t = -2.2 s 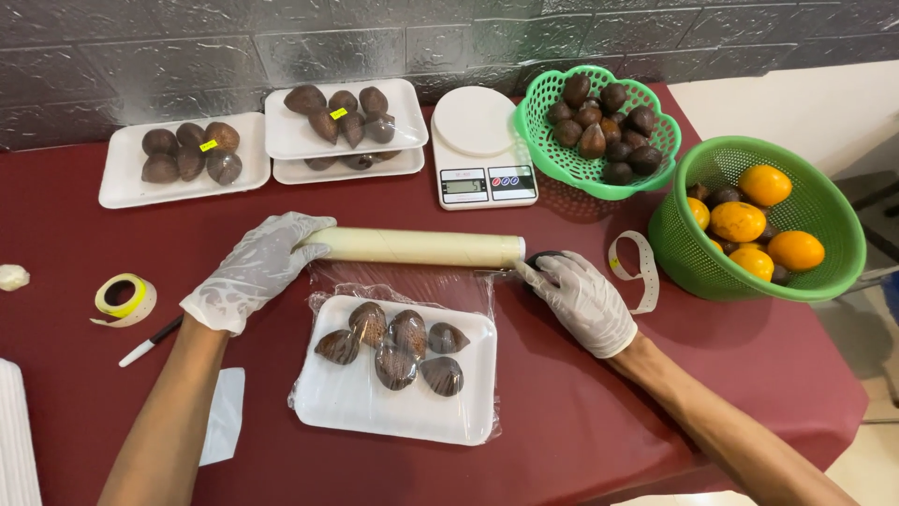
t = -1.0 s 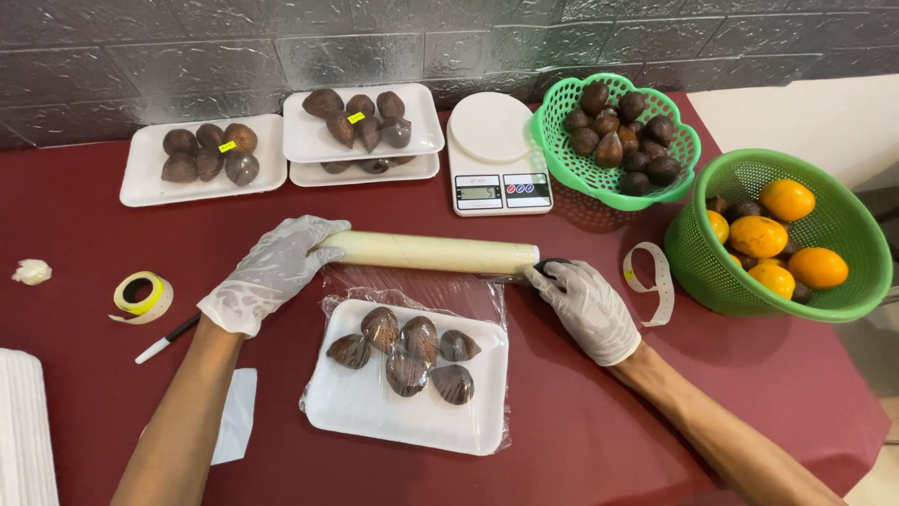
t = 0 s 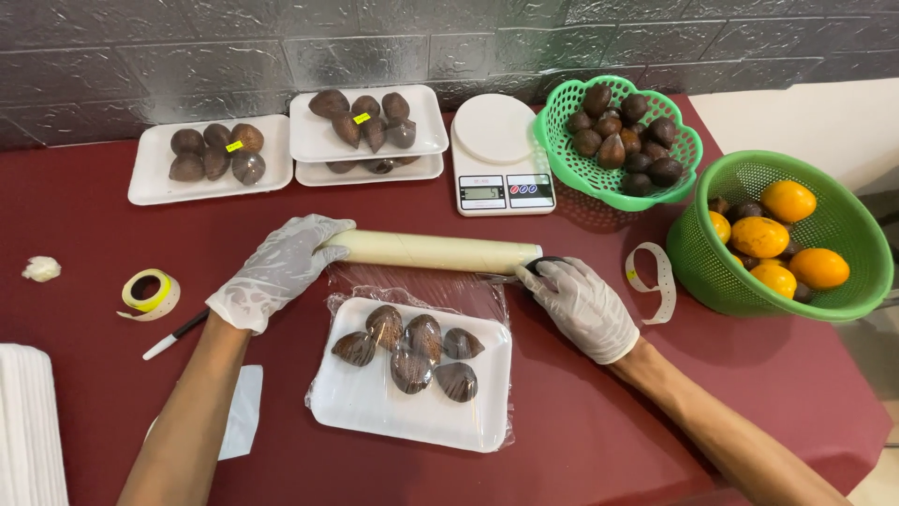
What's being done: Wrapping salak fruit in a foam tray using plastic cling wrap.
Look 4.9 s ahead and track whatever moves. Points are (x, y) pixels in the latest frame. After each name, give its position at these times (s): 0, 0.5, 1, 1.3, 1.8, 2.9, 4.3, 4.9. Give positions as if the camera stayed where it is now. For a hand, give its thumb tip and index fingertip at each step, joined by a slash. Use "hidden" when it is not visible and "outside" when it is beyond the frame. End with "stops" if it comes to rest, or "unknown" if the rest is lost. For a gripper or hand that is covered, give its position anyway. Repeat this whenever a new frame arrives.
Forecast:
black-handled scissors: (527, 275) (534, 276) (518, 273) (510, 274) (492, 273) (459, 268) (422, 263) (400, 263)
right hand: (534, 285)/(522, 269) (543, 288)/(531, 270) (531, 281)/(516, 267) (520, 282)/(505, 268) (503, 277)/(484, 263) (475, 272)/(455, 259) (438, 267)/(423, 256) (416, 272)/(401, 259)

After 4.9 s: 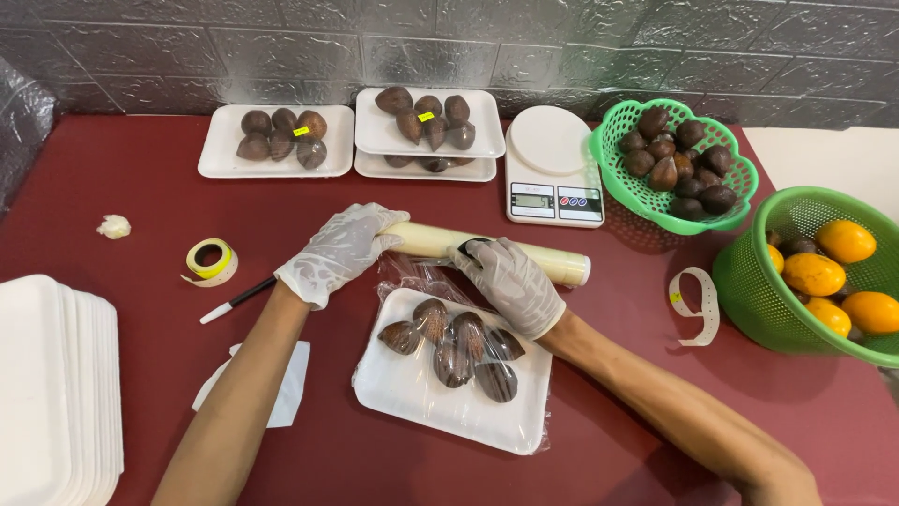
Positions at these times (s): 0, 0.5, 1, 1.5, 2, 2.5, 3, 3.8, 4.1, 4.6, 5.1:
roll of cling wrap: (483, 252) (483, 252) (483, 252) (485, 254) (482, 253) (475, 250) (464, 233) (463, 221) stops
black-handled scissors: (455, 259) (433, 256) (416, 251) (408, 248) (397, 251) (517, 230) (644, 280) (665, 285) stops
left hand: (405, 238)/(405, 217) (404, 239)/(406, 217) (403, 239)/(405, 218) (400, 238)/(404, 217) (403, 237)/(405, 215) (403, 235)/(404, 215) (393, 215)/(392, 199) (432, 235)/(429, 227) (449, 278)/(448, 271) (453, 292)/(452, 282) (450, 291)/(451, 281)
right hand: (468, 269)/(455, 254) (441, 280)/(439, 252) (423, 290)/(422, 249) (420, 262)/(416, 250) (411, 271)/(404, 255) (516, 248)/(502, 221) (623, 298)/(622, 280) (537, 319)/(539, 290) (519, 298)/(517, 276) (456, 286)/(451, 277) (454, 297)/(456, 293)

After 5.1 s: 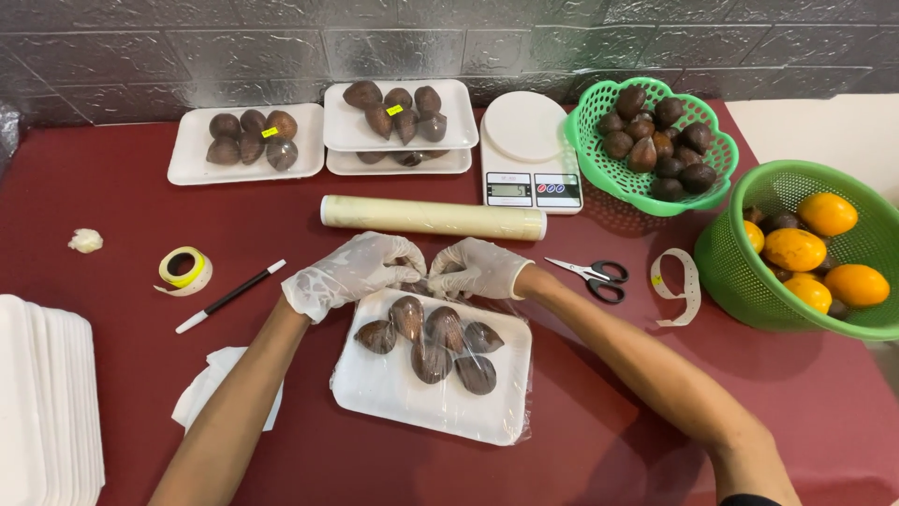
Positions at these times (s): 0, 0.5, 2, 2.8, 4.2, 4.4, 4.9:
foam tray of salak fruit without a label: (433, 364) (436, 358) (438, 357) (440, 357) (441, 355) (440, 353) (448, 349)
left hand: (423, 287)/(425, 277) (425, 284)/(427, 275) (428, 285)/(429, 277) (406, 278)/(408, 271) (376, 294)/(371, 293) (375, 299)/(369, 297) (366, 303)/(357, 303)
right hand: (429, 292)/(432, 288) (440, 292)/(437, 282) (496, 306)/(482, 284) (513, 310)/(501, 296) (534, 326)/(530, 309) (538, 317)/(531, 308) (522, 304)/(519, 298)

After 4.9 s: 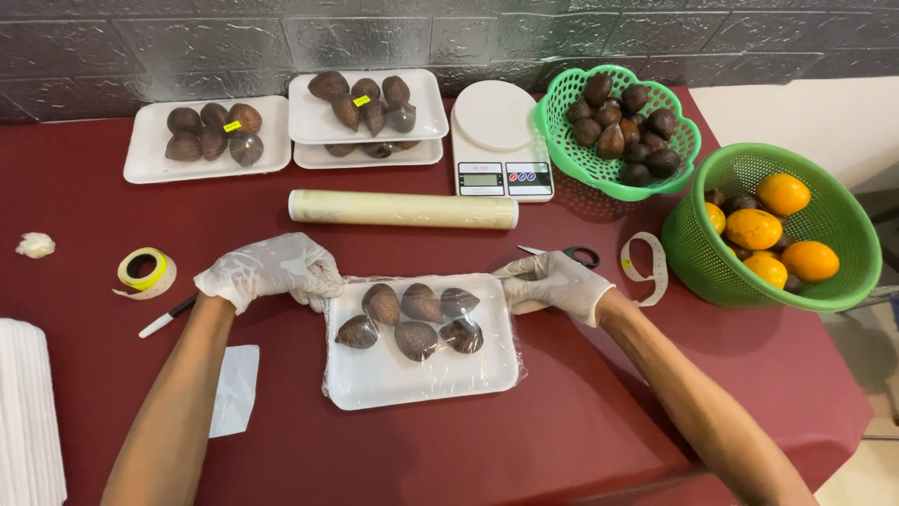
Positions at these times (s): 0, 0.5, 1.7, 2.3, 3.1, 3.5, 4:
foam tray of salak fruit without a label: (421, 340) (424, 332) (422, 328) (423, 325) stops
right hand: (493, 292)/(490, 286) (492, 283)/(495, 263) (503, 305)/(498, 270) (503, 310)/(502, 275) (511, 314)/(512, 283) stops

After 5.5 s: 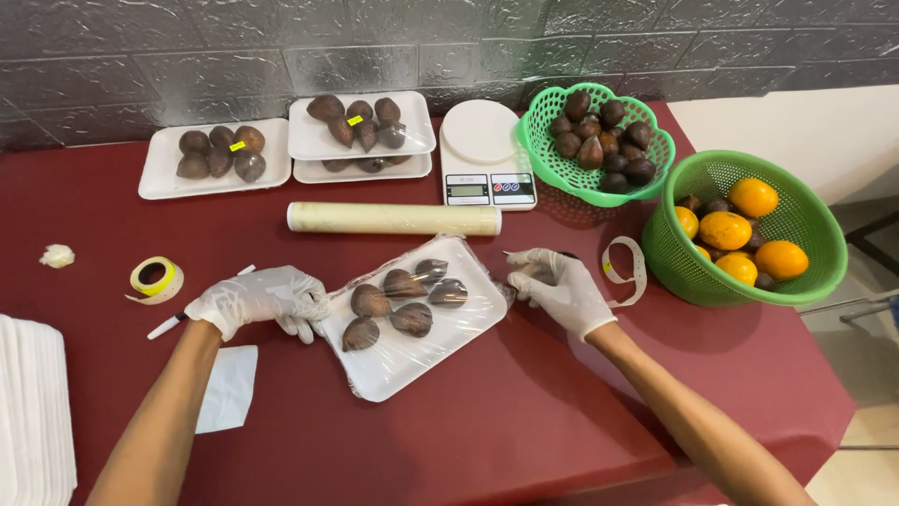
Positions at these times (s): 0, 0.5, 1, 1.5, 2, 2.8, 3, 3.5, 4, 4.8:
foam tray of salak fruit without a label: (410, 315) (404, 325) (412, 318) (412, 319) (387, 332) (389, 327) stops
left hand: (326, 320)/(318, 325) (357, 401)/(352, 419) (384, 355)/(370, 365) (329, 283)/(330, 285) (285, 373)/(298, 380) (303, 309)/(306, 314) (303, 312)/(304, 316) (304, 312)/(304, 320) (301, 314)/(301, 325) (298, 317)/(299, 322)
right hand: (510, 282)/(508, 269) (469, 351)/(450, 336) (478, 352)/(482, 316) (476, 366)/(483, 309) (473, 301)/(477, 277) (460, 276)/(463, 273) (454, 270)/(455, 264) (456, 297)/(458, 268) (451, 295)/(448, 270) (453, 309)/(457, 269)

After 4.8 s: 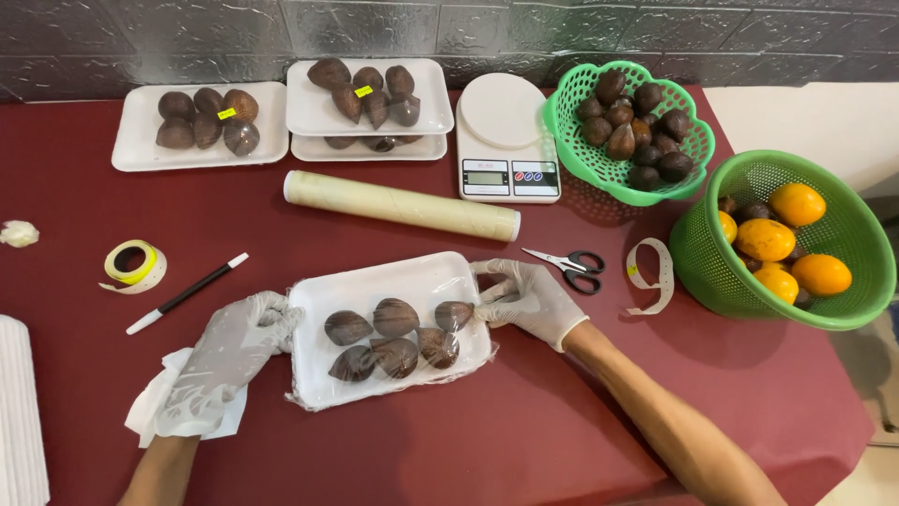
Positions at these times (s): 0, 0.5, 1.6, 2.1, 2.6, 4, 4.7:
left hand: (295, 316)/(296, 321) (296, 318)/(295, 324) (292, 318)/(291, 323) (293, 321)/(292, 324) (293, 318)/(297, 318) (304, 295)/(314, 287) (344, 324)/(357, 312)
right hand: (469, 317)/(473, 269) (471, 303)/(472, 272) (478, 367)/(464, 285) (482, 361)/(472, 260) (471, 271)/(473, 258) (487, 258)/(484, 268) (487, 256)/(472, 248)

